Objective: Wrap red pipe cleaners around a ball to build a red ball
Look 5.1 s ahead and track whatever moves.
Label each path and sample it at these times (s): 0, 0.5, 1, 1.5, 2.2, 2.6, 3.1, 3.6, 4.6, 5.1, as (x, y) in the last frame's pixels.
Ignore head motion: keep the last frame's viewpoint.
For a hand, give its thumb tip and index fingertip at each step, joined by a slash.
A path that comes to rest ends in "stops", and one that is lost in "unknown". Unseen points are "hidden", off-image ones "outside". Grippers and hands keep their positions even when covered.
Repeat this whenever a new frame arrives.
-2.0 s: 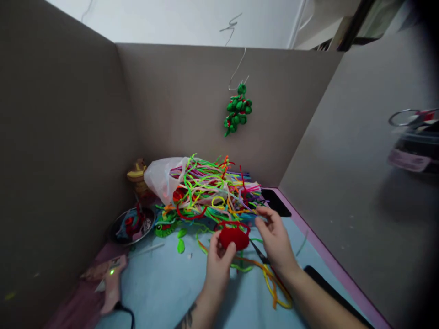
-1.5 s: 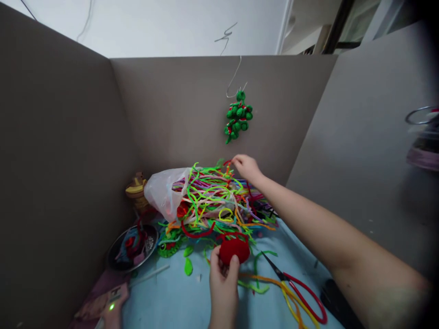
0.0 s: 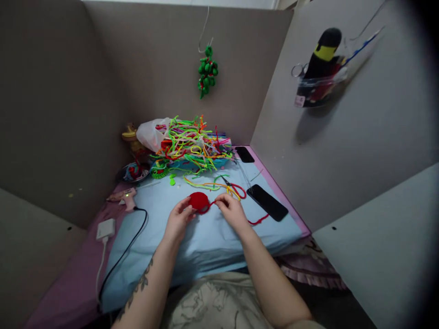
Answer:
red woven pipe-cleaner ball: (199, 202) (194, 200) (198, 204) (203, 205) (204, 210) (205, 210) (200, 208) (194, 209) stops
long red pipe cleaner: (241, 218) (240, 224) (243, 227) (243, 229) (244, 230) (244, 230) (240, 229) (238, 230) (237, 234) (237, 235)
left hand: (193, 206)/(190, 198) (198, 212)/(193, 201) (193, 209)/(189, 201) (201, 221)/(192, 202) (197, 216)/(188, 200) (198, 219)/(181, 199) (199, 215)/(188, 203) (198, 215)/(178, 206) (201, 217)/(178, 204) (202, 218)/(178, 204)
right hand: (218, 202)/(215, 203) (212, 206)/(213, 209) (218, 207)/(217, 208) (212, 212)/(213, 212) (215, 212)/(215, 212) (215, 211)/(215, 212) (211, 212)/(211, 212) (210, 211)/(210, 216) (207, 213)/(205, 217) (205, 214)/(205, 220)

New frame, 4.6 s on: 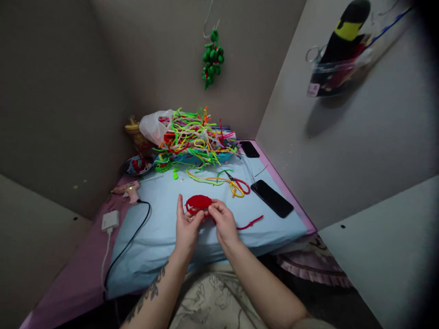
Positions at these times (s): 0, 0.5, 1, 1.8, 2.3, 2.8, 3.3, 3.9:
long red pipe cleaner: (239, 228) (239, 229) (238, 229) (238, 231) (236, 239) hidden hidden hidden
right hand: (210, 206)/(208, 211) (208, 208)/(208, 214) (207, 210)/(207, 207) (201, 214)/(201, 213) (203, 219)/(205, 218) (206, 213)/(209, 216) stops

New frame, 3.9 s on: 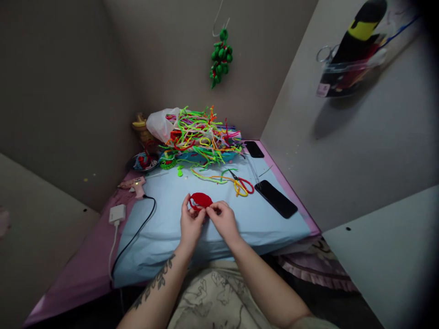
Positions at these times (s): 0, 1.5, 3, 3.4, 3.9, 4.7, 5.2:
red woven pipe-cleaner ball: (200, 202) (174, 206) (204, 203) (204, 203) (204, 203) (204, 202) (198, 202)
long red pipe cleaner: hidden hidden (253, 235) (244, 225) (244, 226) (246, 227) (226, 206)
left hand: (205, 208)/(189, 195) (182, 217)/(170, 203) (199, 207)/(198, 204) (202, 209)/(200, 205) (203, 207)/(198, 205) (206, 211)/(200, 204) (196, 207)/(190, 203)
right hand: (210, 208)/(209, 211) (185, 211)/(183, 213) (214, 210)/(212, 212) (209, 213)/(208, 211) (209, 215)/(207, 216) (214, 207)/(212, 209) (223, 207)/(220, 206)

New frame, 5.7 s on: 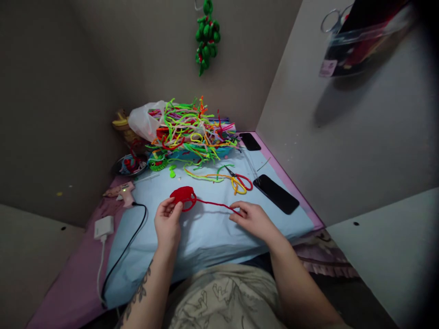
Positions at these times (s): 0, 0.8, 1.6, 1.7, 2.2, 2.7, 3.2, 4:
red woven pipe-cleaner ball: (183, 197) (203, 203) (206, 204) (204, 204) (199, 199) (196, 196) (197, 197) (199, 201)
long red pipe cleaner: (225, 207) (233, 187) (234, 215) (232, 215) (223, 202) (217, 196) (213, 201) (204, 223)
left hand: (180, 203)/(173, 199) (198, 208)/(192, 203) (202, 212)/(196, 206) (201, 212)/(196, 206) (195, 208)/(191, 205) (194, 206)/(189, 204) (194, 207)/(189, 204) (197, 207)/(195, 203)
right hand: (231, 214)/(230, 211) (231, 190)/(232, 191) (214, 208)/(215, 208) (214, 208)/(214, 209) (211, 205)/(217, 207) (197, 216)/(192, 212) (196, 222)/(188, 224) (213, 205)/(209, 201)

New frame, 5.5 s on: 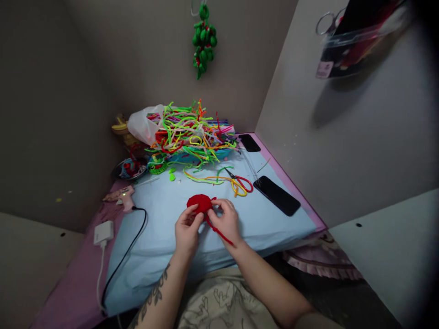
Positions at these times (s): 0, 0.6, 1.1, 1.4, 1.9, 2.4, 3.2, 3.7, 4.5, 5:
long red pipe cleaner: (217, 230) (218, 227) (218, 226) (217, 227) (212, 227) (197, 241) (218, 240) (221, 234) (223, 197) (234, 194)
left hand: (202, 214)/(198, 206) (204, 214)/(200, 206) (204, 214)/(200, 206) (204, 214)/(200, 206) (201, 211)/(198, 201) (195, 209)/(191, 202) (200, 212)/(197, 201) (203, 213)/(200, 201) (193, 209)/(197, 198) (196, 209)/(203, 202)
right hand: (212, 209)/(211, 205) (215, 207)/(210, 204) (215, 207)/(211, 206) (214, 205)/(213, 208) (215, 210)/(210, 207) (200, 243)/(197, 250) (208, 207)/(207, 205) (209, 205)/(207, 204) (207, 217)/(204, 209) (218, 202)/(218, 197)

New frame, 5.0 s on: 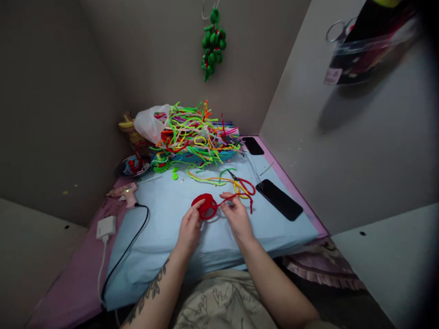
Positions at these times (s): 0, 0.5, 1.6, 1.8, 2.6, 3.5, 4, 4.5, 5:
long red pipe cleaner: (237, 195) (230, 183) (240, 190) stops
left hand: (199, 207)/(205, 201) (203, 210)/(204, 199) (207, 213)/(204, 200) (208, 213)/(205, 201) (206, 212)/(203, 199) (206, 216)/(206, 212) (207, 218)/(208, 216) (204, 216)/(206, 217) (210, 220)/(209, 217)
right hand: (221, 202)/(221, 197) (215, 205)/(216, 212) (213, 207)/(216, 210) (213, 207)/(217, 209) (216, 205)/(215, 209) (215, 208)/(213, 210) (214, 211)/(214, 210) (213, 212)/(215, 211) (218, 205)/(216, 206)

